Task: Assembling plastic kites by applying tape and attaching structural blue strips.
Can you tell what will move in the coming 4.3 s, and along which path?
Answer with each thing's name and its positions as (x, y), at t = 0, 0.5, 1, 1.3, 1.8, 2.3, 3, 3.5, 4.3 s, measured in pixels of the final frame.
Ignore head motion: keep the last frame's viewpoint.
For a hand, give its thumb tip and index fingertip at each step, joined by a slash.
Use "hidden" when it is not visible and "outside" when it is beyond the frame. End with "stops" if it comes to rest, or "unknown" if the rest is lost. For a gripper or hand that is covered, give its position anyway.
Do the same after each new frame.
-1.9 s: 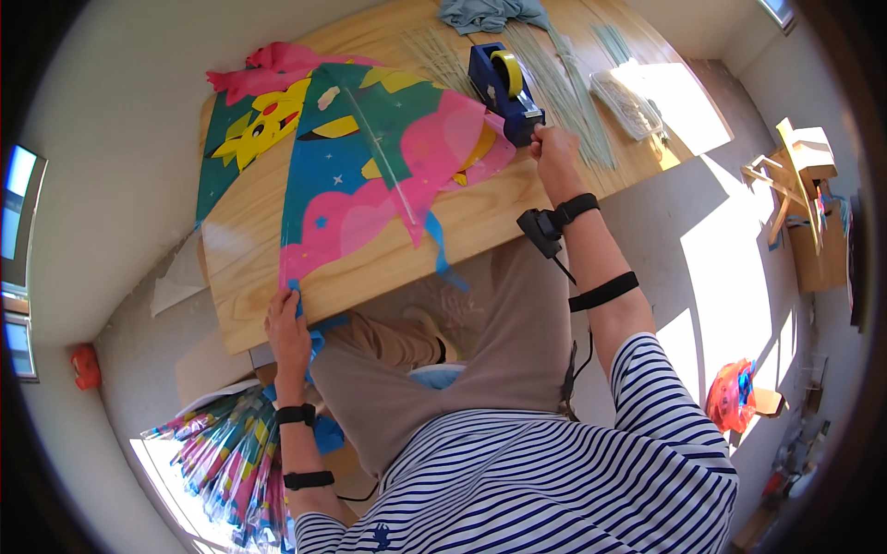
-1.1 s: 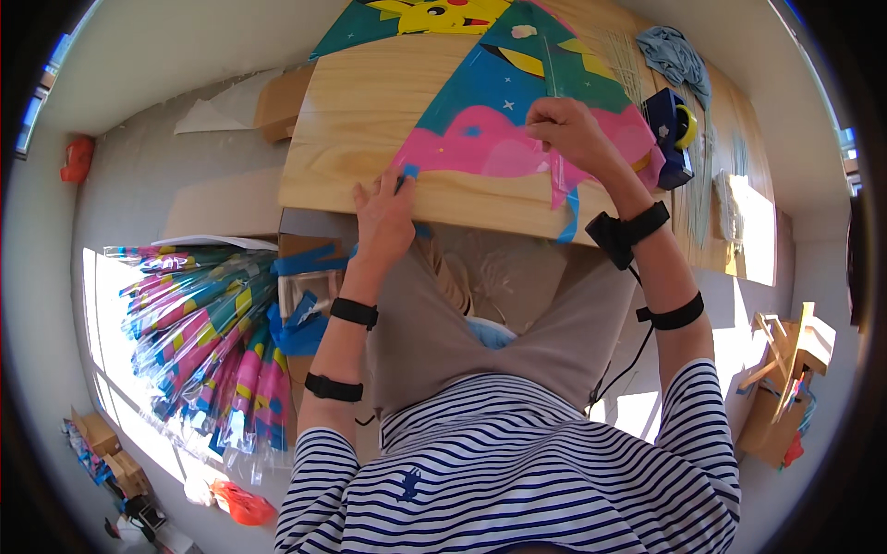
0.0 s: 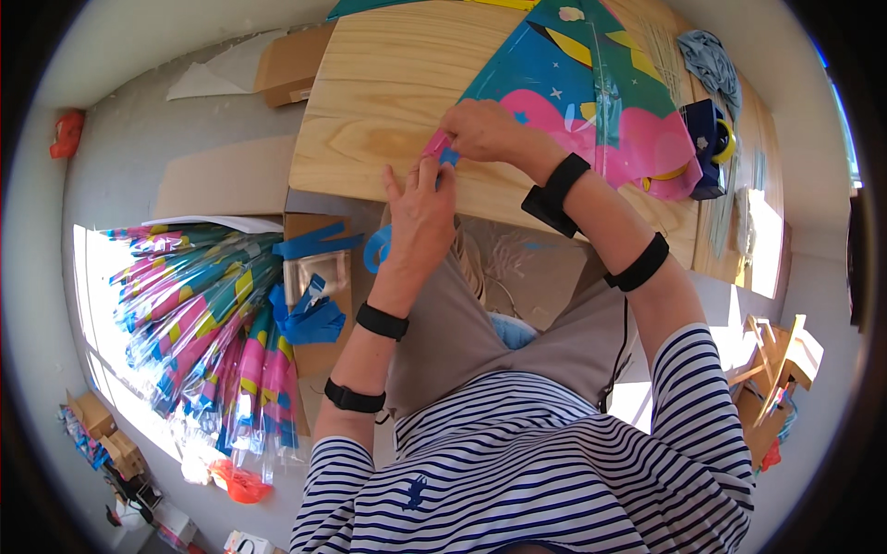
Pikachu plastic kite: (582, 97) (582, 97) (582, 97) (582, 97) (582, 97) (582, 97) (582, 97) (582, 97) (552, 100)
left hand: (439, 200)/(444, 170) (437, 200)/(446, 169) (438, 201)/(444, 171) (442, 197)/(451, 169) (460, 199)/(459, 162) (456, 192)/(450, 161) (457, 195)/(455, 166) (458, 196)/(455, 166) (385, 158)/(380, 137)
right hand: (458, 140)/(460, 138) (459, 145)/(457, 139) (458, 147)/(458, 137) (459, 144)/(463, 138) (454, 147)/(462, 139) (456, 146)/(459, 138) (456, 146)/(465, 131) (451, 144)/(470, 133) (572, 178)/(594, 173)

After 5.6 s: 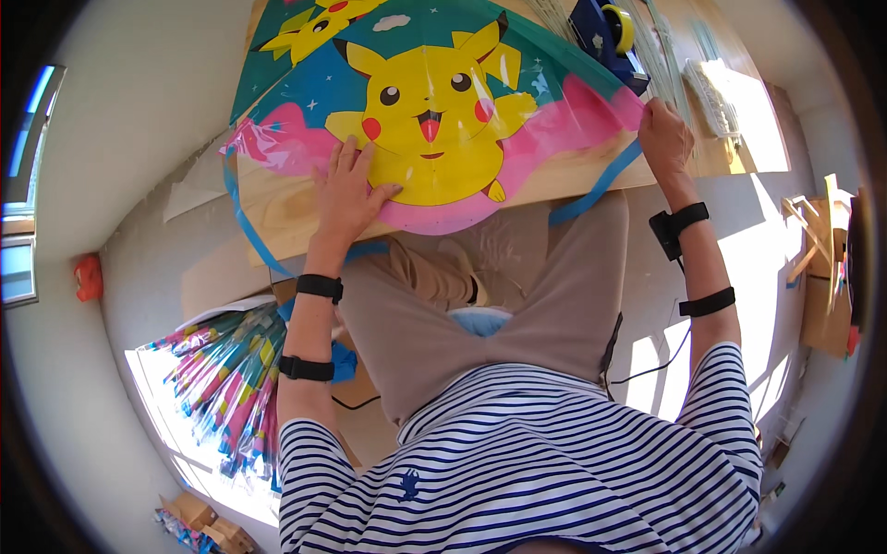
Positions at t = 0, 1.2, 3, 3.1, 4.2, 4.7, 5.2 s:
Pikachu plastic kite: (432, 118) (400, 84) stops
left hand: (388, 184)/(362, 143) (311, 381)/(301, 377) (341, 384)/(338, 383) (346, 383)/(343, 383) (329, 376)/(334, 371) (344, 380)/(343, 378) (341, 381)/(350, 388)
right hand: (648, 110)/(650, 110) (504, 185)/(506, 181) (360, 367)/(360, 353) (359, 366)/(361, 352) (334, 361)/(329, 361) stops

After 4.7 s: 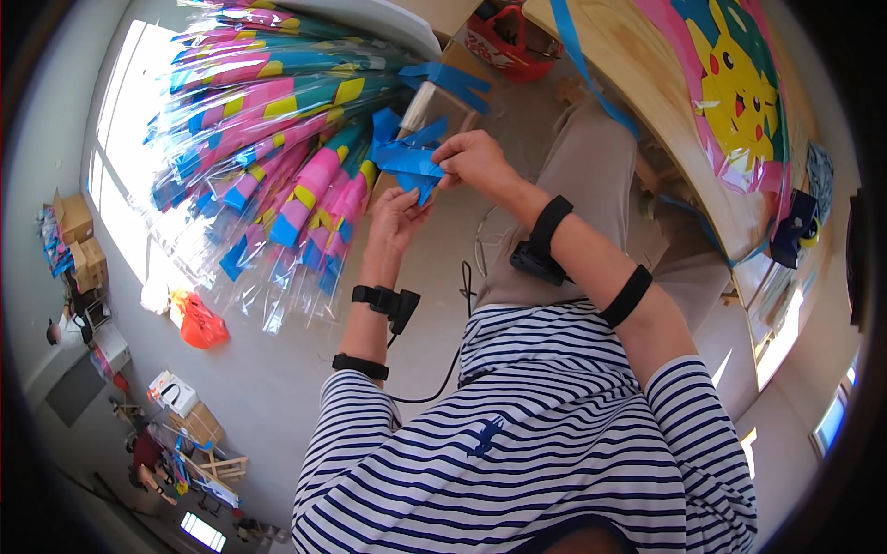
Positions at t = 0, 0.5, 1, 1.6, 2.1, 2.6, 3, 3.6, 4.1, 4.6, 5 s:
left hand: (414, 190)/(411, 187) (408, 188)/(408, 203) (404, 183)/(403, 194) (408, 187)/(404, 182) (407, 187)/(408, 178) (410, 186)/(410, 177) (410, 187)/(411, 179) (422, 209)/(415, 200) (393, 159)/(379, 139) (387, 166)/(382, 149) (400, 175)/(402, 163)
right hand: (446, 163)/(434, 160) (440, 167)/(435, 157) (434, 170)/(434, 167) (431, 177)/(431, 172) (425, 174)/(431, 169) (426, 166)/(431, 165) (419, 170)/(425, 169) (424, 171)/(427, 171) (419, 176)/(420, 175) (423, 179)/(423, 179) (431, 165)/(440, 162)

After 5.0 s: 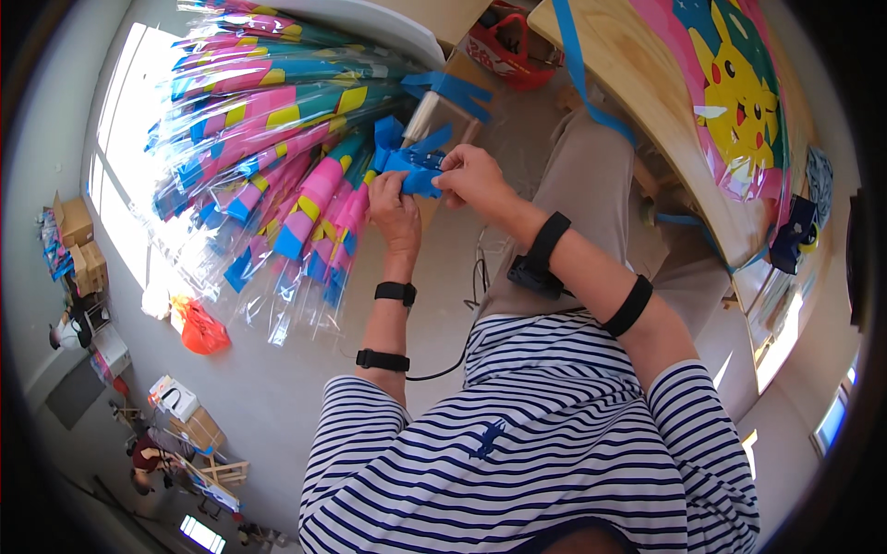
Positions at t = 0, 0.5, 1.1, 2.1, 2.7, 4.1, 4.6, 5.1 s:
blue plastic strip: hidden hidden (406, 180) (609, 255) (718, 206) (713, 287) (706, 289) (715, 274)
blue plastic strip: hidden hidden hidden (663, 288) (738, 224) hidden (771, 106) (802, 147)
left hand: (403, 186)/(405, 173) (411, 191)/(409, 176) (398, 165)/(394, 151) (384, 157)/(384, 145) (367, 178)/(350, 169) unknown
right hand: (434, 177)/(443, 173) (419, 193)/(425, 192) (420, 196)/(424, 198) (698, 294)/(691, 289) (792, 279)/(779, 270) (708, 307)/(702, 315) (710, 288)/(699, 300) (717, 289)/(709, 304)

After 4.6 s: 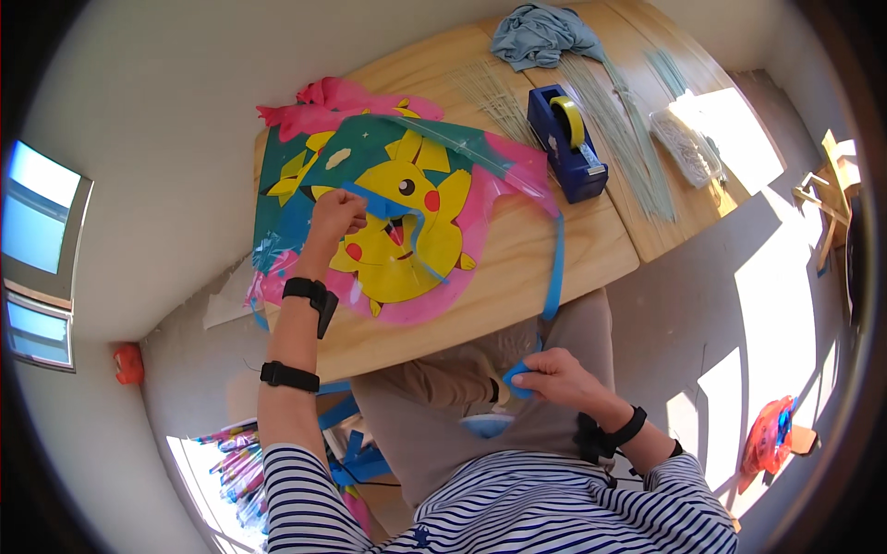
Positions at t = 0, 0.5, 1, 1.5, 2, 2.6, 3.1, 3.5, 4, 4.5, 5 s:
blue plastic strip: (517, 379) (469, 396) (410, 393) (432, 392) (423, 371) (431, 338) (451, 342) (452, 347) (455, 350) (463, 351) (463, 347)
left hand: (372, 202)/(368, 205) (456, 396)/(457, 389) (361, 397)/(357, 394) (419, 400)/(411, 396) (372, 376)/(367, 374) (387, 331)/(376, 313) (447, 350)/(437, 323) stops
right hand: (514, 379)/(527, 389) (482, 403)/(510, 403) (462, 329)/(466, 305) (470, 199)/(490, 163) (486, 366)/(490, 366) (437, 358)/(440, 360) (452, 366)/(452, 366) (451, 372)/(449, 372) (452, 373)/(450, 372) (465, 369)/(472, 366) (598, 149)/(605, 151)

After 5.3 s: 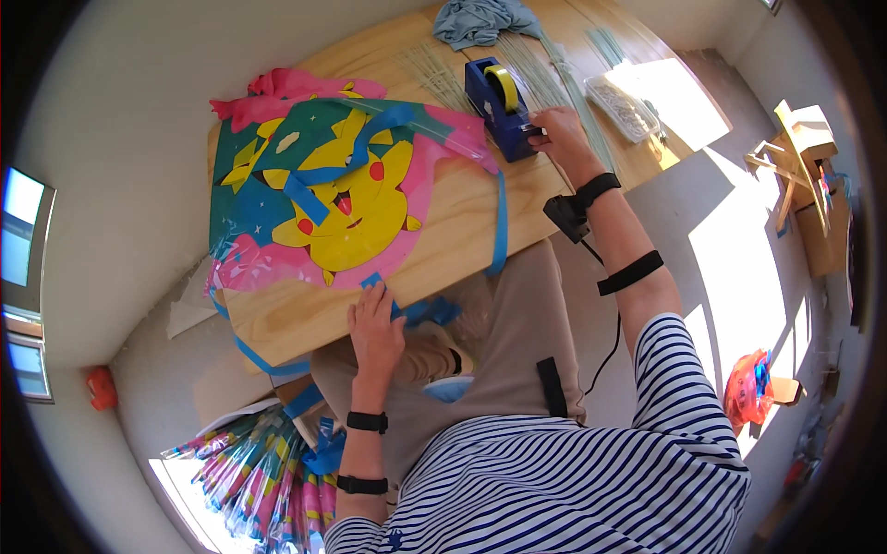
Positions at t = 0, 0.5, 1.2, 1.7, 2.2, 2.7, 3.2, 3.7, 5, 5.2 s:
blue plastic strip: (419, 312) (419, 314) (412, 313) (391, 288) (393, 286) (386, 281) (388, 277) (418, 311) stops
piece of clear tape: (531, 129) (534, 146) (539, 153) (364, 252) (360, 272) (370, 276) (374, 276) hidden hidden hidden
right hand: (530, 115)/(533, 118) (541, 146)/(536, 148) (542, 153)/(543, 155) (380, 243)/(382, 239) (369, 264)/(370, 263) (370, 264)/(371, 263) (352, 241)/(351, 232) (428, 166)/(438, 154) (541, 138)/(544, 136) (545, 143)/(548, 142)

